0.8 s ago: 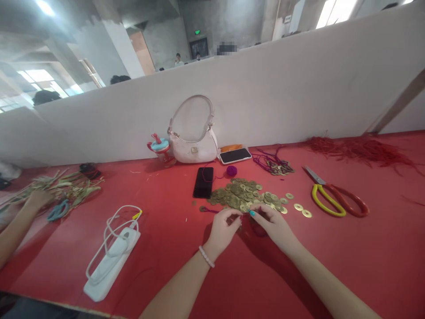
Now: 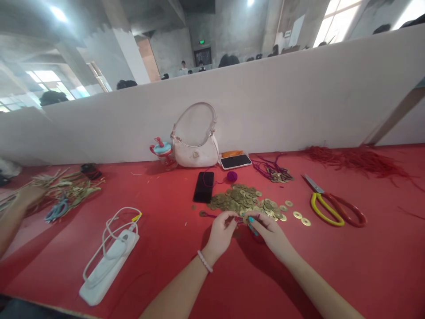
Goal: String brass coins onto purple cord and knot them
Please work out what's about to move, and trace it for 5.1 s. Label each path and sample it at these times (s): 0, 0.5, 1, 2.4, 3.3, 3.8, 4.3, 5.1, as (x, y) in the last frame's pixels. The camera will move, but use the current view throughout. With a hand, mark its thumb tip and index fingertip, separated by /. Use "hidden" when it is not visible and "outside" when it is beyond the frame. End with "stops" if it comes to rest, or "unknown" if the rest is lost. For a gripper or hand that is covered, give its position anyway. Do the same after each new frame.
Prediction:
left hand: (238, 218)/(239, 218) (240, 223)/(244, 222) (240, 228)/(247, 224) (231, 215)/(234, 214) (235, 220)/(240, 221) (236, 221)/(241, 222) (237, 221)/(241, 222) (239, 226)/(244, 224)
right hand: (249, 218)/(243, 216) (247, 220)/(242, 218) (246, 220)/(242, 217) (248, 224)/(242, 222) (251, 223)/(247, 223) (250, 225)/(243, 224) (250, 227)/(241, 225) (247, 221)/(244, 221)

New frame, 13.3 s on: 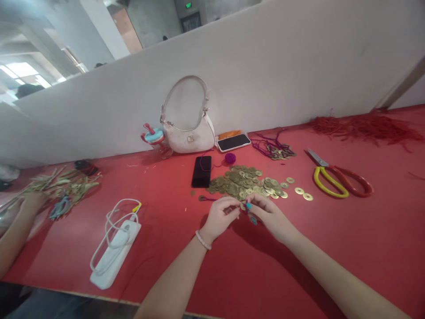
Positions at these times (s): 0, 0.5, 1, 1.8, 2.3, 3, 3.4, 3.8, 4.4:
right hand: (245, 204)/(248, 207) (245, 205)/(248, 207) (245, 205)/(249, 207) (245, 204)/(248, 207) (245, 204)/(248, 206) (247, 208)/(247, 208) (248, 211)/(247, 208) (250, 211)/(251, 211) (245, 207)/(249, 210)

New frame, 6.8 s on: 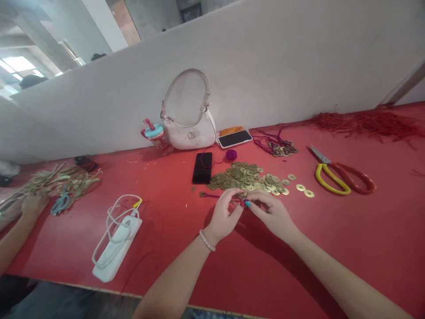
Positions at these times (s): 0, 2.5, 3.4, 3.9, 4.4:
purple cord with strung coins: (239, 199) (271, 196) (288, 194) (295, 188) (276, 185)
left hand: (243, 204)/(245, 192) (228, 209)/(231, 187) (241, 207)/(247, 202) (222, 200)/(221, 205) (231, 203)/(234, 189)
right hand: (248, 202)/(246, 204) (414, 108)/(401, 106) unknown

